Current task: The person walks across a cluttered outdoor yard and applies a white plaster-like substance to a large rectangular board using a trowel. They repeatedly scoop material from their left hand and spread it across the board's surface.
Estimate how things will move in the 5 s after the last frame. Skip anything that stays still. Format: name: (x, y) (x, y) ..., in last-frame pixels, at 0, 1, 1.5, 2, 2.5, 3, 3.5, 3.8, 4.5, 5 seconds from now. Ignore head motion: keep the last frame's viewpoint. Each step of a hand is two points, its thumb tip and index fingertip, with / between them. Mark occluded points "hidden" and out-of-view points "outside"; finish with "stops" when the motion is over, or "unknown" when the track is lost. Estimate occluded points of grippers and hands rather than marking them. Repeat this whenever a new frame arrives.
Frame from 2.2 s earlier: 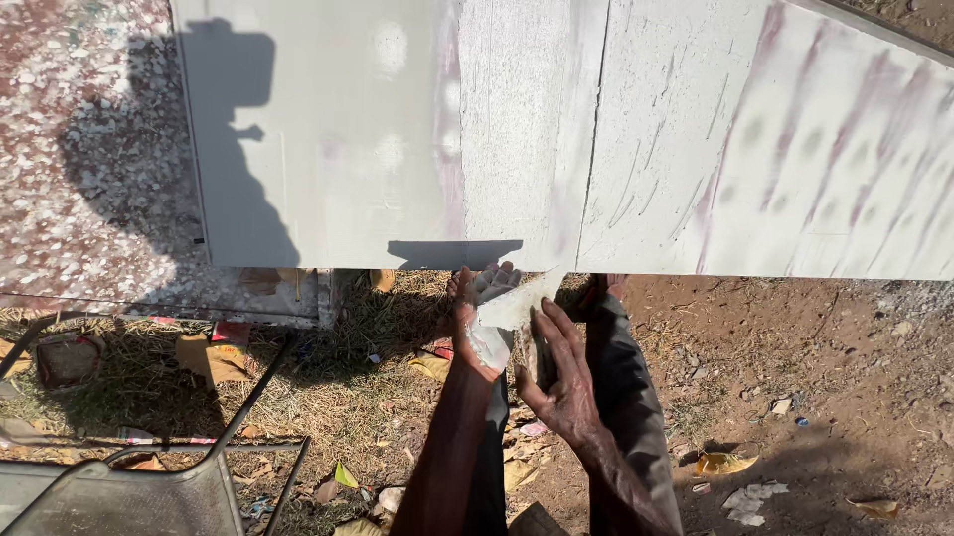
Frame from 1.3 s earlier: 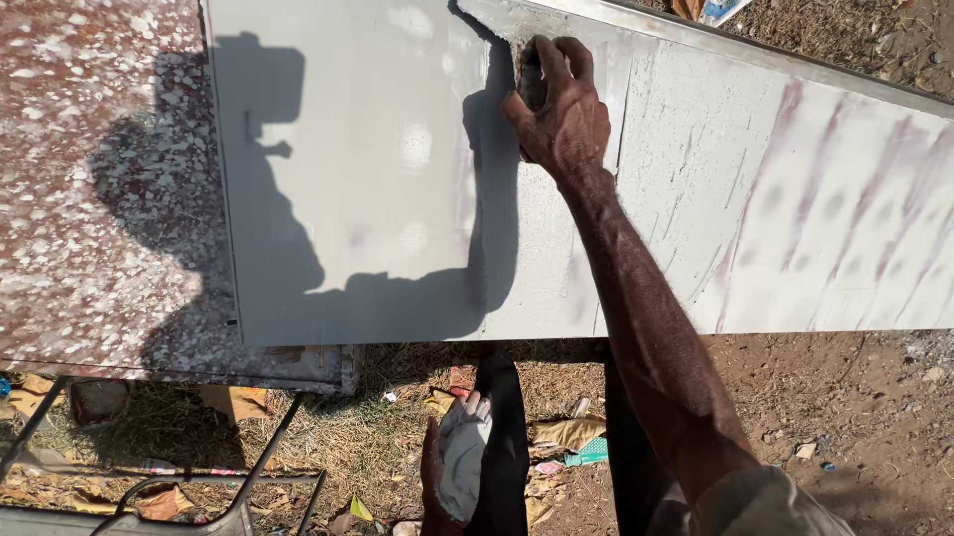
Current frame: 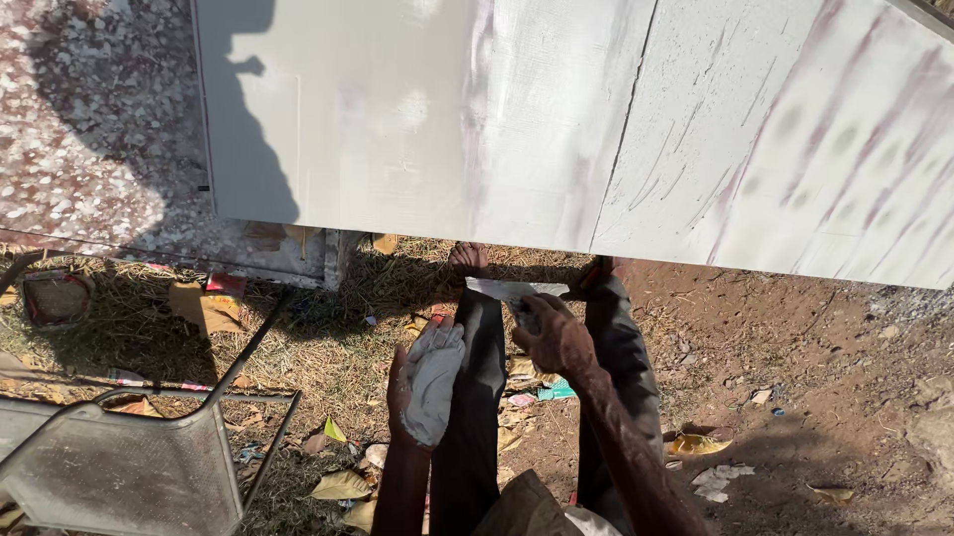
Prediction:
wide-bladed plaster trowel: (520, 299) (653, 275) (672, 286) (744, 192) (743, 22) (744, 57) (687, 237) (635, 279) (777, 347) (834, 53)
left hand: (400, 346)/(441, 322) (466, 251)/(515, 196) (564, 227)/(599, 199) (556, 208)/(572, 202) (533, 343)/(548, 327) (552, 326)/(574, 317) (554, 314)/(575, 304) (568, 285)/(588, 268) (687, 256)/(669, 254) (638, 296)/(632, 291)
right hand: (514, 332)/(526, 293) (664, 322)/(655, 270) (693, 327)/(682, 276) (750, 226)/(740, 184) (726, 85)/(763, 24) (719, 105)/(758, 55) (655, 268)/(699, 241) (604, 308)/(647, 282) (829, 359)/(769, 350) (803, 109)/(854, 55)

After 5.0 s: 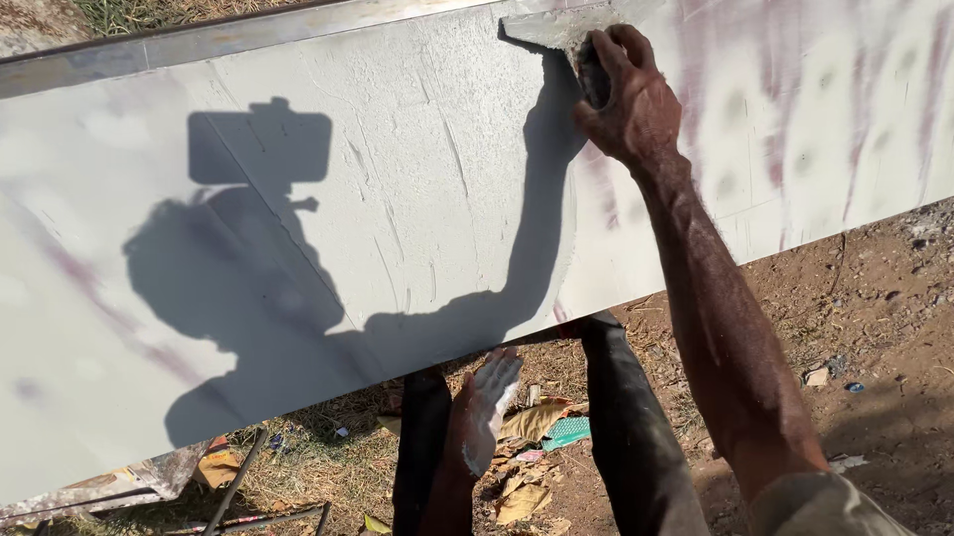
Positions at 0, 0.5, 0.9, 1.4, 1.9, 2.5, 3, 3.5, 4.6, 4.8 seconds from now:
wide-bladed plaster trowel: (578, 42) (542, 35) (606, 174) (544, 331) (450, 397) (345, 139) (298, 81) (308, 91) (431, 414) (415, 410)
left hand: (466, 378)/(496, 352) (477, 383)/(512, 361) (481, 385)/(516, 362) (456, 375)/(478, 360) (388, 334)/(441, 292) (344, 399)/(390, 362) (383, 426)/(419, 396) (359, 470)/(369, 417) (377, 340)/(427, 299) (296, 389)/(349, 320)
right hand: (584, 109)/(602, 34) (552, 101)/(562, 27) (598, 231)/(618, 172) (532, 371)/(556, 329) (464, 453)/(451, 400) (364, 196)/(370, 135) (325, 140)/(319, 75) (336, 154)/(329, 91) (479, 468)/(448, 419) (455, 448)/(424, 400)

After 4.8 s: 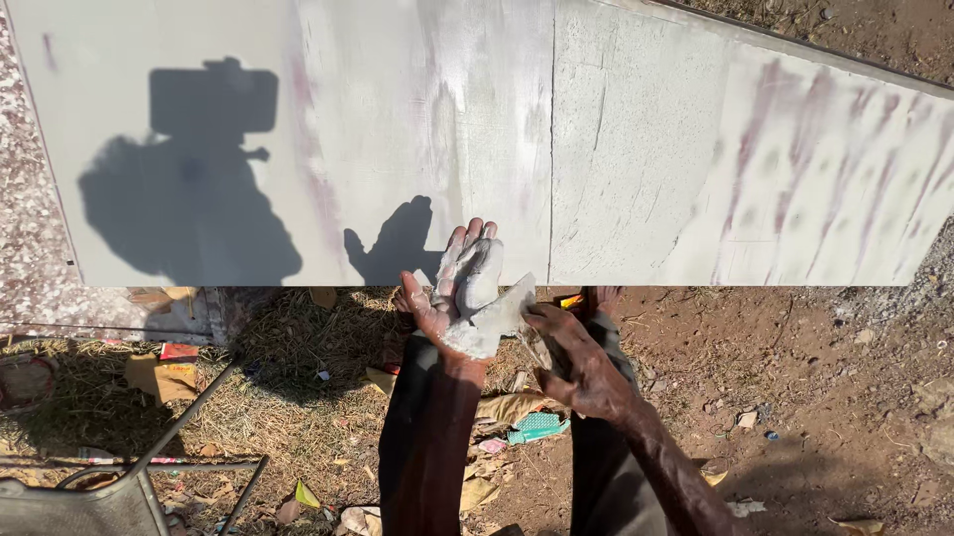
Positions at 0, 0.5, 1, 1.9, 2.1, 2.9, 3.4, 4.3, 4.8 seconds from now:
wide-bladed plaster trowel: (511, 322) (525, 339) (524, 134) (523, 302) (506, 328) (498, 88) (505, 108) (602, 349) (679, 318)
left hand: (401, 268)/(465, 222) (454, 253)/(500, 232) (464, 331)/(484, 317) (433, 309)/(459, 301) (461, 267)/(514, 260) (412, 381)/(431, 329) (405, 374)/(445, 328) (520, 272)/(580, 248) (592, 254)/(640, 246)
right hand: (540, 368)/(530, 312) (565, 339)/(512, 326) (525, 194)/(538, 126) (507, 353)/(535, 306) (498, 389)/(513, 333) (498, 145)/(518, 87) (505, 171)/(525, 120) (613, 414)/(645, 369) (715, 352)/(677, 302)

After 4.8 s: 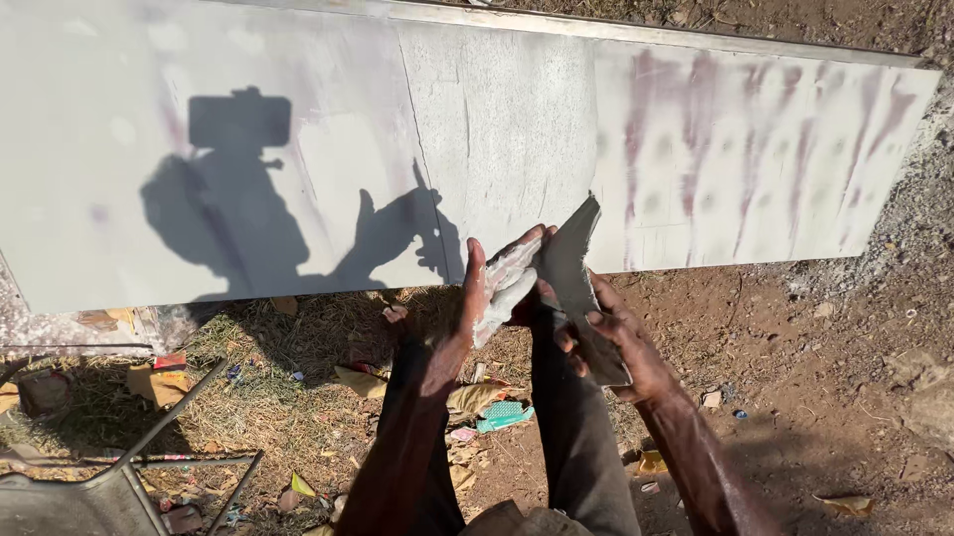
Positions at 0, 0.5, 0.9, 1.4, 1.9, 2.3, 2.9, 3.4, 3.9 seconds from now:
wide-bladed plaster trowel: (574, 286) (618, 305) (669, 61) (649, 22) (651, 139) (577, 253) (560, 305) (518, 92) (457, 15)
left hand: (468, 233)/(536, 223) (522, 282)/(572, 252) (521, 316)/(539, 306) (555, 321)/(571, 316) (541, 319)/(557, 311) (486, 315)/(496, 308) (493, 256)/(532, 231) (441, 294)/(475, 273) (453, 339)/(488, 325)
right hand: (603, 313)/(576, 272) (675, 347)/(650, 338) (663, 113)/(685, 56) (645, 75)/(667, 11) (639, 187)/(661, 135) (551, 288)/(583, 255) (570, 356)/(572, 306) (517, 148)/(537, 96) (458, 63)/outside

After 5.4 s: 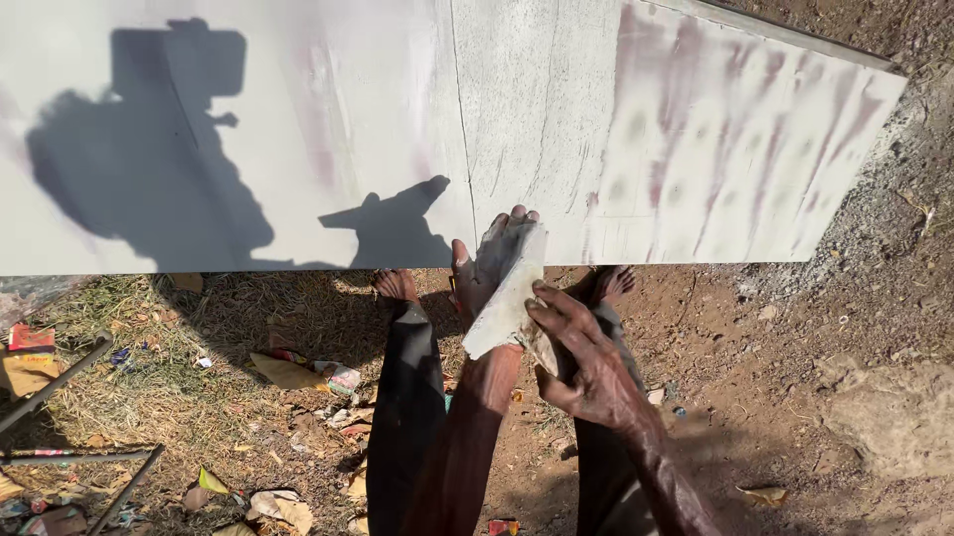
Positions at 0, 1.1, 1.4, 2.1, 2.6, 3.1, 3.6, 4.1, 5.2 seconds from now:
wide-bladed plaster trowel: (516, 310) (653, 363) (670, 350) (667, 73) (659, 16) (647, 93) (620, 248) (573, 298) outside
left hand: (454, 243)/(509, 209) (666, 190)/(665, 128) (644, 220)/(687, 152) (516, 303)/(526, 293) (520, 353)/(534, 346) (522, 349)/(536, 340) (504, 346)/(510, 336) (506, 275)/(530, 275) (415, 341)/(454, 319)
right hand: (555, 372)/(540, 312) (708, 367)/(660, 364) (724, 356)/(666, 355) (655, 132)/(683, 70) (647, 78)/(679, 12) (634, 151)/(661, 91) (593, 284)/(630, 252) (571, 350)/(589, 298) (506, 59)/outside

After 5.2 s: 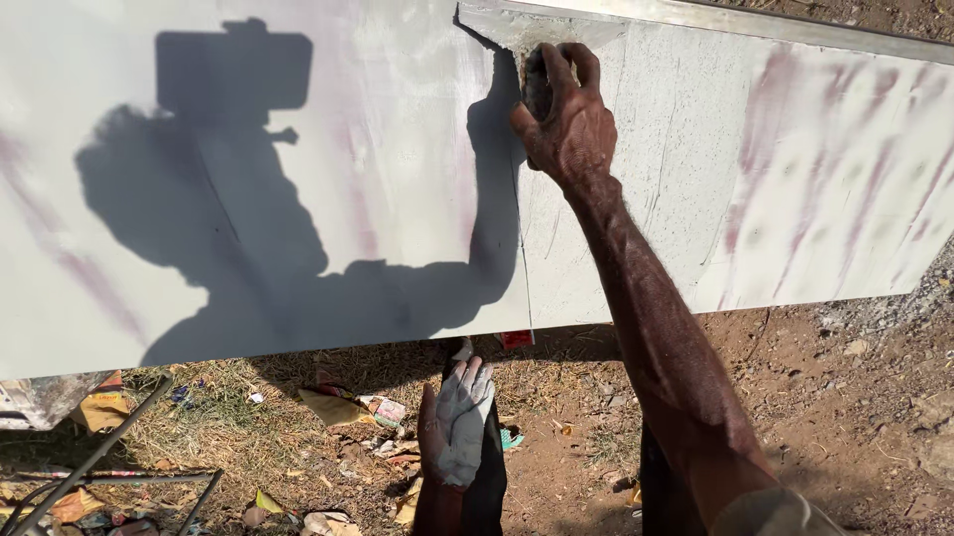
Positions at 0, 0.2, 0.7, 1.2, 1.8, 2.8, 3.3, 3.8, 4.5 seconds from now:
wide-bladed plaster trowel: (534, 48) (517, 38) (528, 122) (556, 349) (567, 374) (557, 188) (537, 307) (556, 304) (532, 285)
left hand: (424, 385)/(464, 361) (422, 388)/(462, 368) (424, 381)/(468, 362) (455, 356)/(474, 334) (502, 292)/(548, 259) (406, 352)/(455, 332) (402, 328)/(445, 311) (391, 285)/(454, 246) (397, 342)/(442, 314)
right hand: (522, 117)/(550, 45) (511, 108)/(537, 41) (520, 178)/(547, 124) (559, 392)/(565, 351) (592, 437)/(590, 377) (548, 244)/(575, 192) (529, 360)/(549, 311) (553, 353)/(570, 304) (530, 321)/(542, 283)

